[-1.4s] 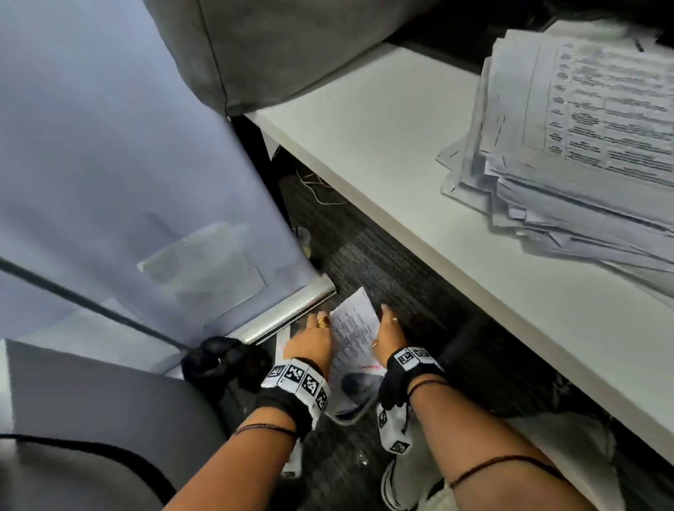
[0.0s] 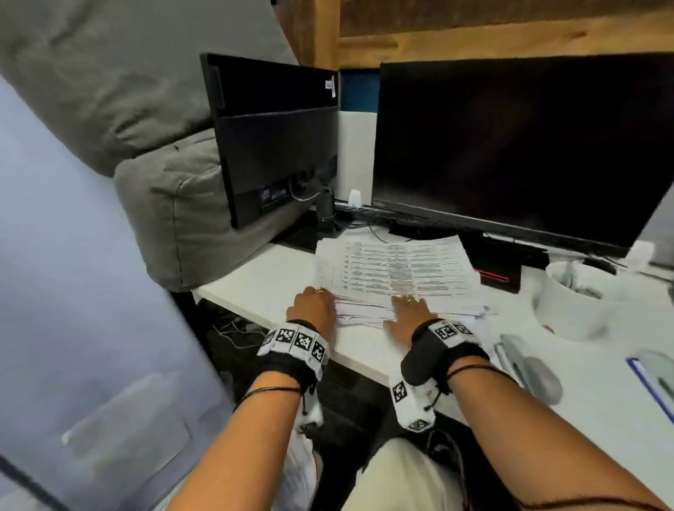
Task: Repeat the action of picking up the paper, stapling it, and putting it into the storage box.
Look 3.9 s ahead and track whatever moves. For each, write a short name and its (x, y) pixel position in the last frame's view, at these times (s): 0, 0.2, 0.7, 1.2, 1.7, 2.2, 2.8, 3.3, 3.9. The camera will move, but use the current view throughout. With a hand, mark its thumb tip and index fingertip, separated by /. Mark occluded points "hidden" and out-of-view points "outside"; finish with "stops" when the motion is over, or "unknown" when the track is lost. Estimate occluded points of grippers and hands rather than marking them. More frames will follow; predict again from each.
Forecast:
gray stapler: (528, 369) (528, 369) (528, 369) (513, 349) (525, 247) (455, 256) (453, 272) (481, 273) (478, 266)
printed sheets with black table: (396, 269) (396, 282) (375, 275) (347, 377) (350, 389) (350, 397) (346, 406) (353, 404) (352, 400)
left hand: (330, 300)/(327, 297) (331, 284)/(308, 284) (298, 268)/(303, 255) (342, 261)/(328, 264) (370, 292)/(344, 304) (386, 308)/(360, 314) (392, 317)/(361, 319) (393, 318)/(370, 316) (386, 314)/(372, 314)
right hand: (383, 320)/(393, 294) (380, 343)/(390, 317) (399, 343)/(400, 330) (511, 351)/(521, 347) (516, 244)/(526, 227) (441, 245)/(453, 230) (448, 240)/(439, 262) (486, 237)/(475, 254) (489, 235)/(475, 247)

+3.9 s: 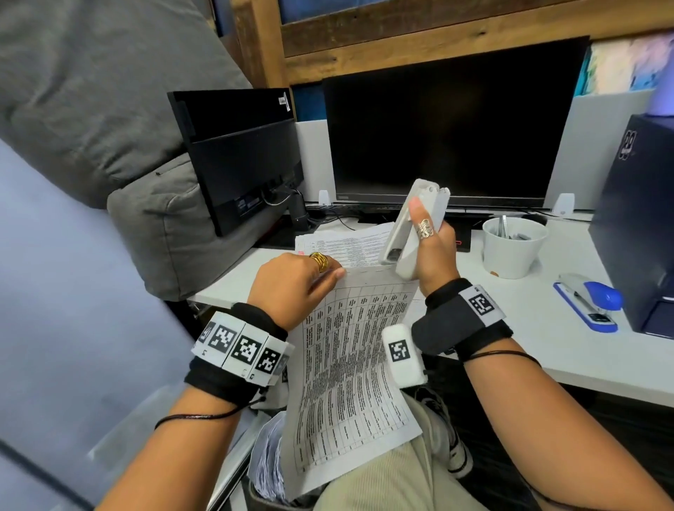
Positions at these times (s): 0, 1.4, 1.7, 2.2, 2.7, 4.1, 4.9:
gray stapler: (417, 228) (468, 314) stops
printed sheets with black table: (348, 371) (333, 304) (326, 315) (282, 364) (280, 393) (288, 410) hidden
printed sheets with red handwriting: (350, 245) (350, 245) (350, 245) (350, 245) (350, 245) (350, 245) (363, 263)
left hand: (346, 266)/(338, 272) (312, 259)/(327, 250) (316, 264)/(325, 260) (251, 317)/(254, 310) (241, 397)/(240, 394) (250, 352)/(252, 331) (306, 277)/(290, 282)
right hand: (411, 198)/(405, 210) (369, 263)/(359, 255) (366, 269)/(357, 259) (317, 322)/(294, 313) (300, 360)/(285, 364) (271, 364)/(277, 361) (359, 308)/(365, 290)

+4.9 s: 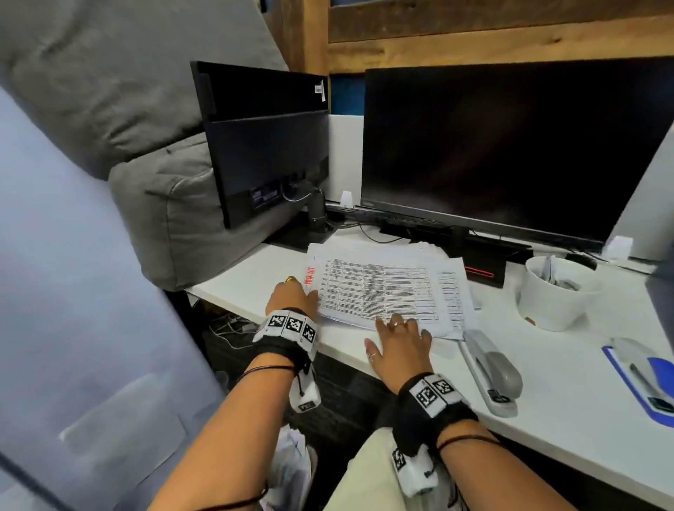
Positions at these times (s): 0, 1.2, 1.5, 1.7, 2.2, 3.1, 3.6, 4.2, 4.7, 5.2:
gray stapler: (492, 369) (492, 369) (492, 369) (487, 363) (473, 348) (394, 289) (394, 302) (394, 304) (501, 352) (498, 363)
printed sheets with red handwriting: (381, 289) (336, 272) (352, 334) (356, 354) (347, 395) (340, 415) (344, 418) (351, 419) (392, 411) (371, 391)
left hand: (314, 290)/(296, 292) (229, 280)/(234, 273) (296, 295)/(267, 238) (306, 300)/(288, 299) (327, 321)/(323, 308) (368, 336)/(345, 334) (370, 345)/(351, 340) (372, 346)/(359, 337) (359, 348)/(360, 341) (322, 364)/(341, 348)
right hand: (368, 336)/(378, 315) (418, 259)/(427, 252) (428, 289)/(422, 288) (427, 298)/(424, 313) (472, 348)/(491, 358) (379, 275)/(379, 280) (372, 285)/(376, 312) (378, 278)/(376, 289) (502, 342)/(518, 346) (391, 345)/(382, 327)

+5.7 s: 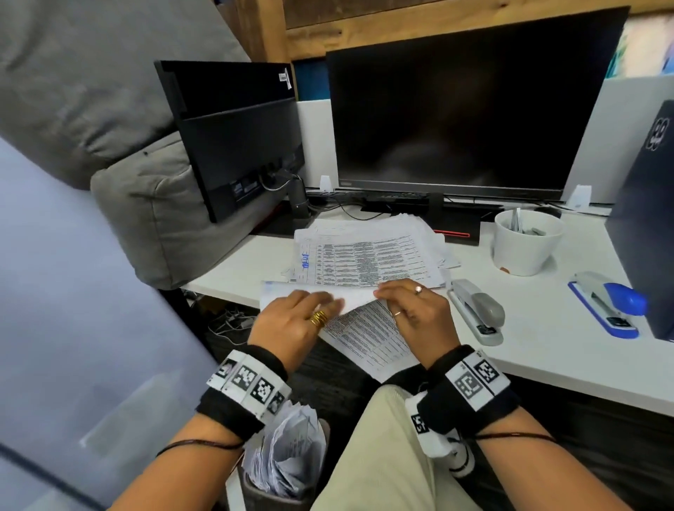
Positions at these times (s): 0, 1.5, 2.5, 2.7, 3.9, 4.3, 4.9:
gray stapler: (477, 311) (477, 311) (477, 311) (477, 311) (477, 311) (477, 311) (456, 290)
printed sheets with red handwriting: (358, 327) (292, 425) hidden hidden hidden hidden hidden
printed sheets with blue handwriting: (364, 258) (364, 258) (364, 258) (364, 258) (346, 294) (364, 339) (377, 345)
left hand: (327, 306)/(341, 292) (272, 424)/(260, 407) (289, 288)/(286, 288) (317, 275)/(299, 281) (298, 266)/(274, 234) (345, 274)/(334, 278) (358, 281)/(353, 279)
right hand: (390, 297)/(378, 292) (303, 408)/(278, 369) (310, 316)/(311, 320) (359, 298)/(365, 274) (378, 251)/(380, 247) (386, 295)/(385, 283) (456, 286)/(474, 295)

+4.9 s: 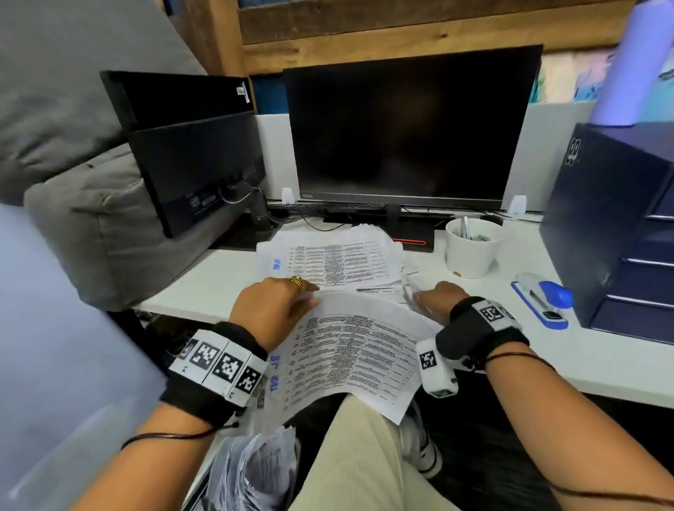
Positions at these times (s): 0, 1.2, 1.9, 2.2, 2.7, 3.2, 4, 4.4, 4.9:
gray stapler: (414, 295) (352, 279) (388, 263) (429, 298) (436, 310) stops
printed sheets with blue handwriting: (342, 353) (324, 367) (343, 357) (358, 358) (341, 332) (326, 328) (235, 417) (254, 440) (254, 461)
left hand: (320, 291)/(316, 289) (334, 306)/(319, 308) (330, 317)/(321, 312) (326, 314)/(321, 310) (305, 307)/(307, 297) (292, 297)/(286, 267) (185, 414)/(184, 413) (233, 446)/(223, 442) (258, 479)/(225, 469)
right hand: (414, 291)/(431, 299) (337, 251)/(328, 260) (377, 239)/(393, 239) (426, 286)/(443, 292) (346, 303)/(335, 294) (355, 294)/(339, 280) (273, 396)/(267, 395) (278, 422)/(266, 403) (275, 461)/(251, 436)

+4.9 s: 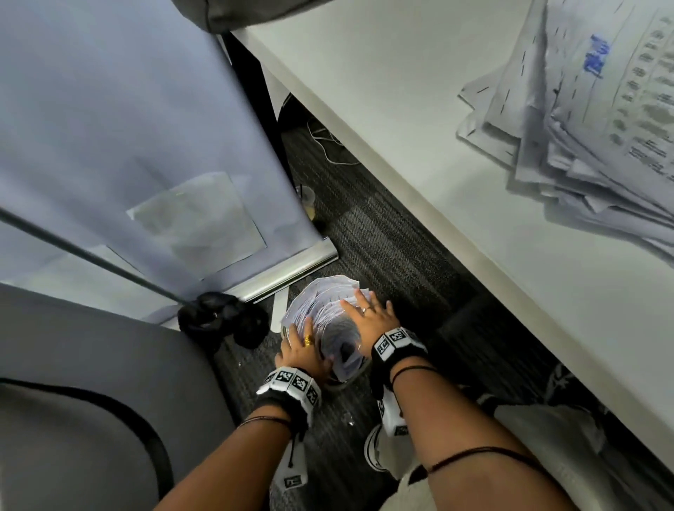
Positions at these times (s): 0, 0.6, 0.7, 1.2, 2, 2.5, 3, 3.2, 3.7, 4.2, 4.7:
printed sheets with blue handwriting: (627, 90) (627, 90) (627, 90) (620, 157) (525, 150) (470, 230) (465, 314) (467, 310) (478, 311) (454, 292) (458, 297)
left hand: (332, 352)/(306, 315) (441, 177)/(449, 122) (531, 186)/(514, 146) (631, 95)/(561, 110) outside unknown
right hand: (358, 344)/(345, 299) (545, 280)/(514, 242) outside outside unknown

